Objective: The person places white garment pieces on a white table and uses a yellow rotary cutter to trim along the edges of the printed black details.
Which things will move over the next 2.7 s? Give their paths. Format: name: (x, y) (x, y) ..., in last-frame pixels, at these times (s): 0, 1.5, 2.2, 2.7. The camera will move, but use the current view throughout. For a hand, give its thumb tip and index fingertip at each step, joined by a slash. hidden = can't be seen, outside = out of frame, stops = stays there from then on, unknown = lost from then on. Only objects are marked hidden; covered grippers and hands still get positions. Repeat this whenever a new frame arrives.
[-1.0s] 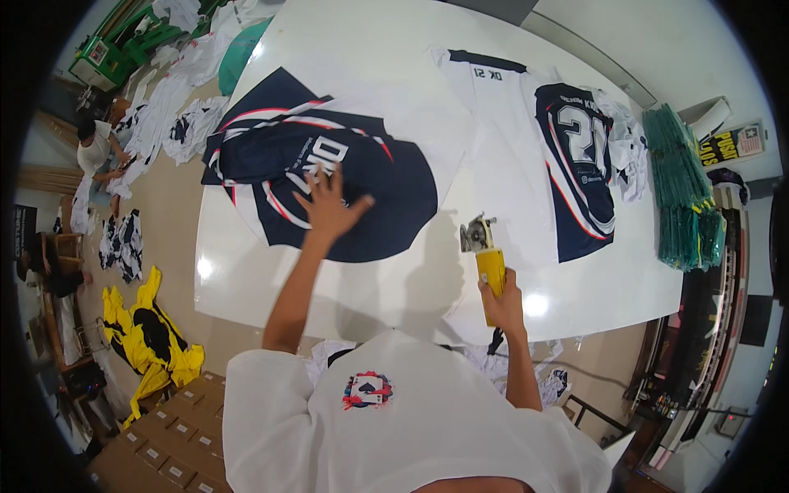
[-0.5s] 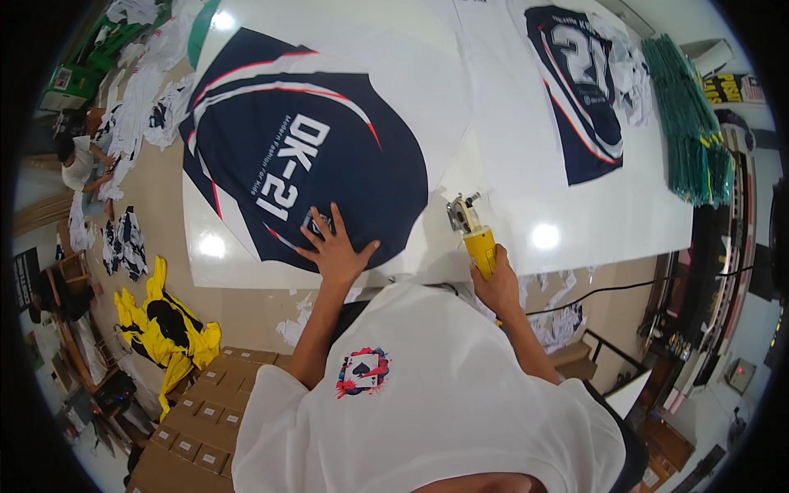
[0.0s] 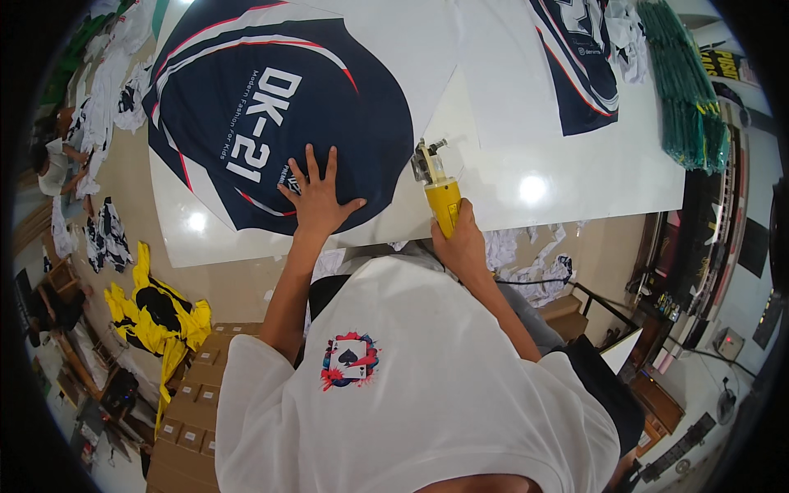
yellow rotary cutter: (441, 197) (438, 112) (404, 57) (379, 33)
right hand: (437, 223)/(460, 204) (437, 136)/(458, 117) (412, 82)/(428, 61) (381, 57)/(403, 36)

